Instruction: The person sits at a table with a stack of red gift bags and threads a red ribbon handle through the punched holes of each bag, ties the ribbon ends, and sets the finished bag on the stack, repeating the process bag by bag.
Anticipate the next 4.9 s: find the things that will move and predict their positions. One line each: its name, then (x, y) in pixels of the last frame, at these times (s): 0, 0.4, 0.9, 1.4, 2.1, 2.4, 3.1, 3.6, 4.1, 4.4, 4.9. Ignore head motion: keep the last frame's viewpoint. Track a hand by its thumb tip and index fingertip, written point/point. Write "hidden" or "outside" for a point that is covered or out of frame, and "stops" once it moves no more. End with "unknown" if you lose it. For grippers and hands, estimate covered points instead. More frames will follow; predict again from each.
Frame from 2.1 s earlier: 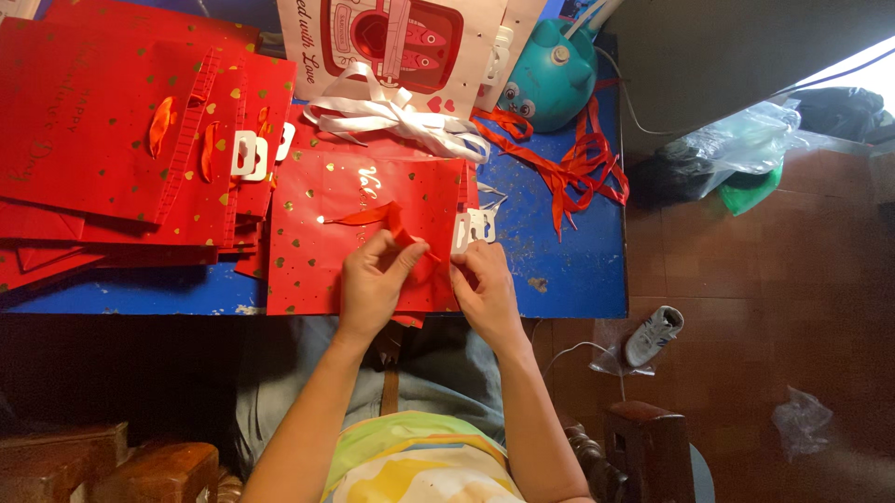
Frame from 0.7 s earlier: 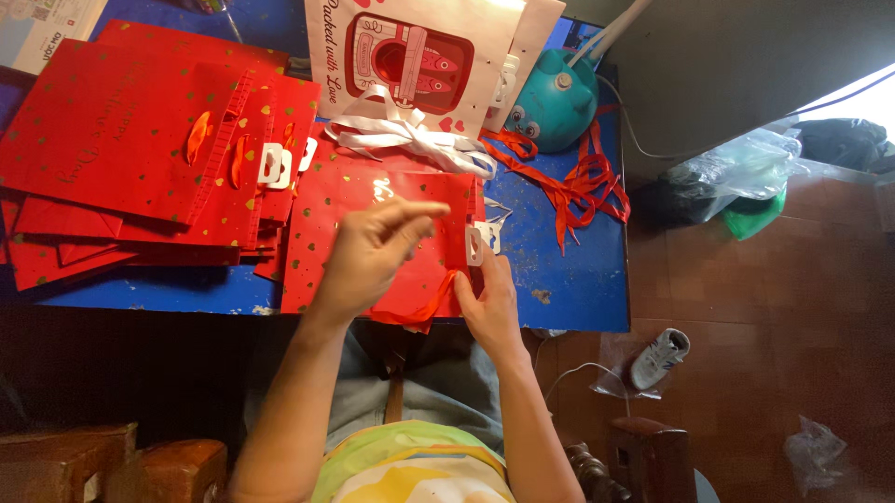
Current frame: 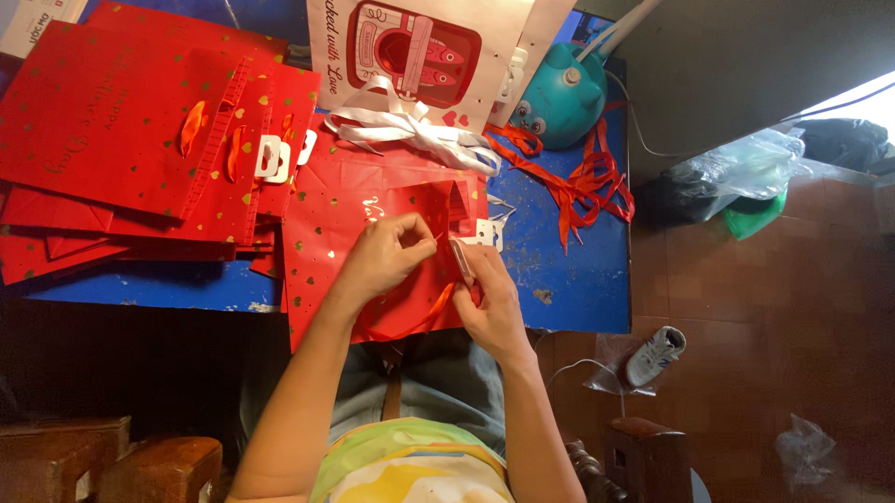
red gift bag with gold hearts: (372, 263) (373, 262) (376, 265) (376, 266) (374, 268) (374, 267) (374, 266) (386, 259) (354, 256) (348, 261) (384, 229)
red ribbon handle: (408, 327) (385, 330) (391, 330) (395, 328) (416, 296) (419, 296) hidden hidden hidden hidden hidden
left hand: (438, 241)/(428, 245) (436, 225)/(435, 235) (443, 217)/(434, 234) (448, 214)/(423, 233) (441, 220)/(414, 240) (439, 219)/(415, 241) (436, 220)/(413, 240) (425, 233)/(398, 258) (441, 262)/(419, 272) (444, 296)/(427, 302) (456, 282)/(443, 279)
right hand: (461, 286)/(453, 243) (462, 252)/(447, 227) (449, 233)/(448, 225) (452, 234)/(455, 215) (457, 231)/(458, 220) (441, 242)/(447, 211) (536, 244)/(524, 227) (436, 321)/(429, 319) (464, 283)/(499, 241) (437, 297)/(429, 259) (472, 273)/(465, 277)

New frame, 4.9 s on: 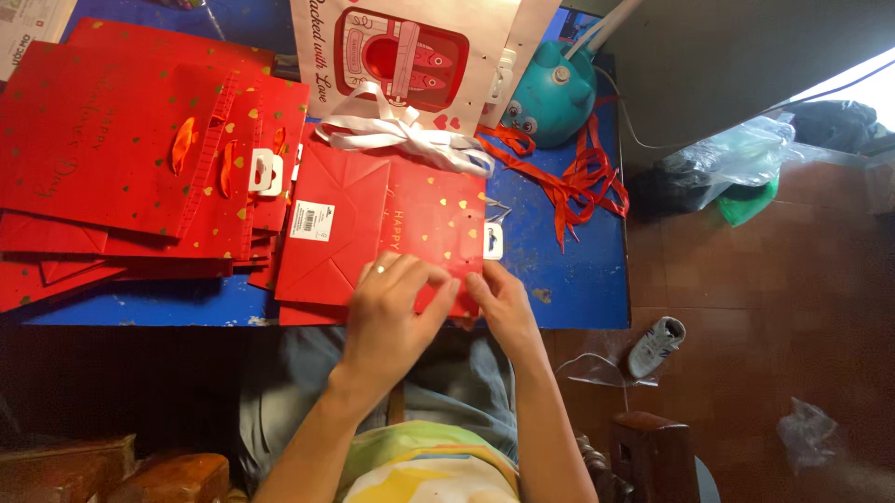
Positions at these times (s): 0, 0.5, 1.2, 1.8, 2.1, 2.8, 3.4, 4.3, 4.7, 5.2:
red ribbon handle: hidden hidden (502, 197) (528, 220) (488, 215) (500, 218) (491, 218) (432, 251) (417, 246) (415, 246)
left hand: (455, 286)/(442, 283) (469, 284)/(451, 247) (442, 265)/(427, 272) (436, 267)/(428, 264) (434, 265)/(427, 263) (429, 259)/(425, 255) (445, 264)/(433, 242) (419, 236)/(410, 236) (425, 249)/(422, 244) (429, 255)/(423, 248)
right hand: (471, 274)/(464, 279) (519, 258)/(522, 254) (522, 256)/(524, 246) (589, 278)/(594, 262) (457, 261)/(460, 254) (452, 270)/(453, 261) (458, 270)/(461, 261) (455, 272)/(456, 263) (451, 269)/(452, 262) (457, 265)/(454, 263)

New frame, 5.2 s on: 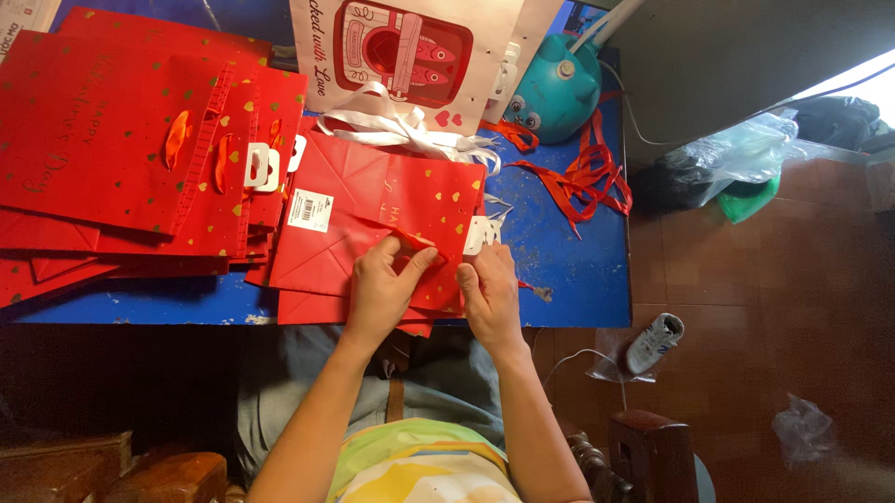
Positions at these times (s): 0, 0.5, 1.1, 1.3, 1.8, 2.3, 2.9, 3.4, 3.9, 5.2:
red gift bag with gold hearts: (375, 224) (376, 225) (377, 226) (379, 228) (375, 236) (370, 274) (369, 272) (352, 276) stops
red ribbon handle: (415, 243) (386, 229) (360, 229) (370, 257) (373, 327) (424, 281) (422, 288) (422, 292) hidden (372, 237)
left hand: (430, 252)/(423, 245) (419, 248)/(417, 233) (365, 246)/(370, 238) (335, 256)/(342, 257) (266, 389)/(274, 360) (431, 256)/(435, 249) (419, 260)/(419, 256) (428, 264)/(426, 256) (418, 265)/(420, 268) (314, 206)/(330, 184)
right hand: (457, 262)/(455, 261) (453, 259)/(455, 252) (464, 259)/(472, 239) (466, 258)/(477, 237) (466, 270)/(471, 247) (462, 289)/(466, 256) (461, 307)/(442, 261) (448, 281)/(451, 255) (445, 277)/(446, 261) (443, 273)/(447, 258)

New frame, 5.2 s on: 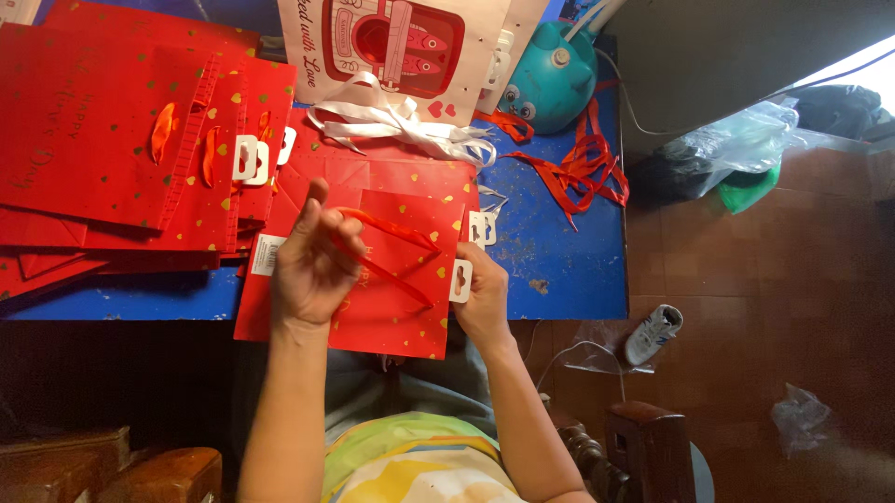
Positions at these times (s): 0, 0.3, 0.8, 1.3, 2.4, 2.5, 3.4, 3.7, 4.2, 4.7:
red ribbon handle: (366, 231) (360, 234) (407, 291) (412, 291) (403, 301) (401, 300) (410, 289) (403, 261) (413, 276) (430, 266)
left hand: (307, 200)/(323, 178) (301, 212)/(335, 204) (427, 254)/(425, 252) (424, 251)/(419, 254) (422, 250)/(417, 258) (422, 248)/(418, 256) (415, 240)/(418, 228) (373, 214)/(384, 202) (393, 236)/(402, 222) (416, 244)/(424, 234)
right hand: (439, 267)/(443, 251) (443, 264)/(444, 250) (437, 271)/(443, 254) (450, 268)/(450, 246) (436, 271)/(453, 241) (433, 271)/(438, 246) (441, 262)/(442, 254) (445, 268)/(449, 258) (442, 269)/(443, 255) (501, 243)/(492, 241)

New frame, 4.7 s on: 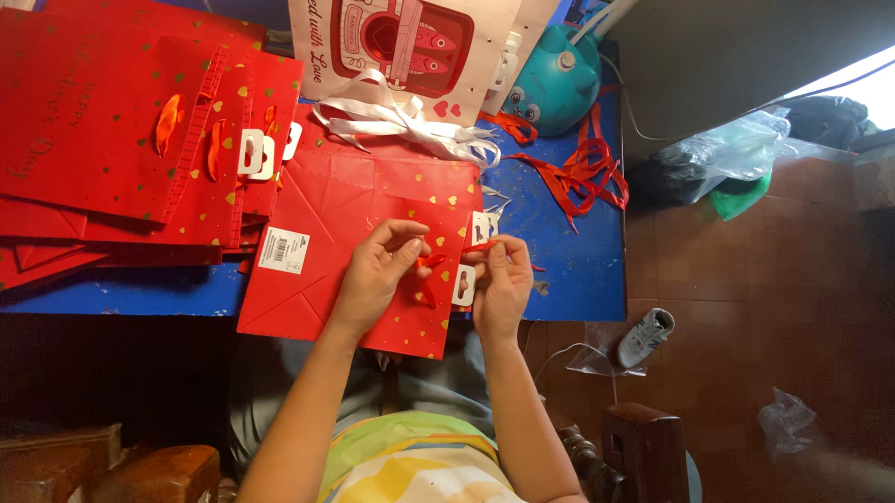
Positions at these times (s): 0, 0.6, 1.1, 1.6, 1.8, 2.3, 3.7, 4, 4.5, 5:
red gift bag with gold hearts: (352, 265) (352, 259) (356, 262) (370, 244) (371, 243) (372, 239) (163, 142) stops
red ribbon handle: (431, 265) (517, 252) (477, 223) (480, 246) (464, 241) (449, 255) (269, 151) stops
red gift bag with gold hearts: (373, 174) (373, 174) (373, 174) (373, 174) (373, 174) (373, 174) (373, 174) (373, 174) (372, 236) (369, 237)
red ribbon handle: hidden hidden hidden hidden hidden hidden (546, 174) (546, 174) (565, 207) (519, 200)
left hand: (417, 244)/(425, 234) (463, 307)/(454, 239) (429, 278)/(429, 244) (416, 285)/(418, 252) (418, 282)/(418, 248) (419, 284)/(421, 251) (400, 274)/(405, 261) (479, 279)/(462, 220) (459, 267)/(438, 211) (443, 261)/(435, 226)
right hand: (501, 244)/(493, 242) (569, 251)/(568, 243) (462, 278)/(457, 249) (460, 304)/(452, 286) (505, 294)/(503, 267) (485, 311)/(495, 269) (428, 234)/(421, 203) (518, 191)/(518, 176) (505, 189)/(508, 188) (469, 232)/(467, 219)

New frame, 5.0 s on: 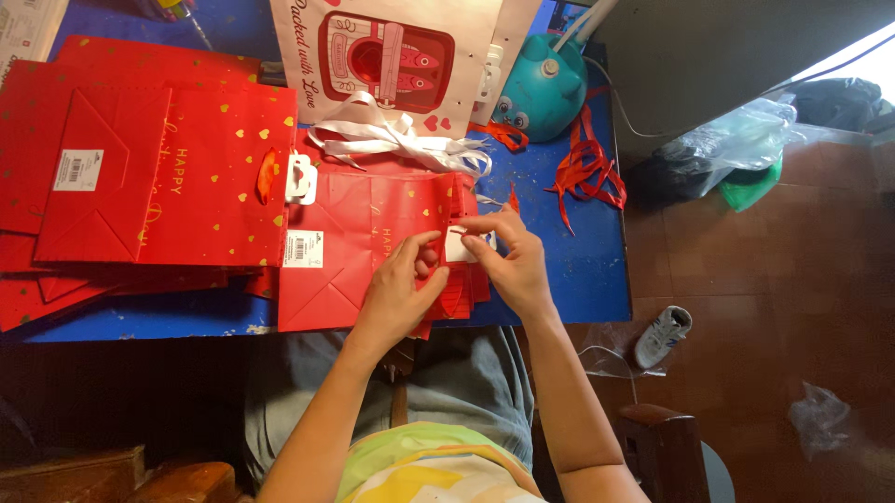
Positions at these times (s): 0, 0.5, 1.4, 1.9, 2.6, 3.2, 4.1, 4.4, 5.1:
red ribbon handle: (512, 207) (523, 239) (513, 230) (512, 232) (448, 271) (423, 265) (395, 261) (422, 277) (412, 286)
left hand: (445, 271)/(435, 237) (435, 278)/(435, 246) (420, 252)/(417, 239) (425, 256)/(422, 256) (437, 268)/(431, 253) (440, 273)/(428, 269) (400, 244)/(397, 248) (428, 263)/(425, 265) (389, 266)/(395, 255)
right hand: (468, 241)/(465, 228) (456, 277)/(456, 266) (456, 285)/(460, 270) (457, 285)/(460, 275) (455, 287)/(460, 273) (455, 287)/(458, 274) (455, 283)/(456, 267) (456, 272)/(458, 254) (460, 265)/(463, 249)

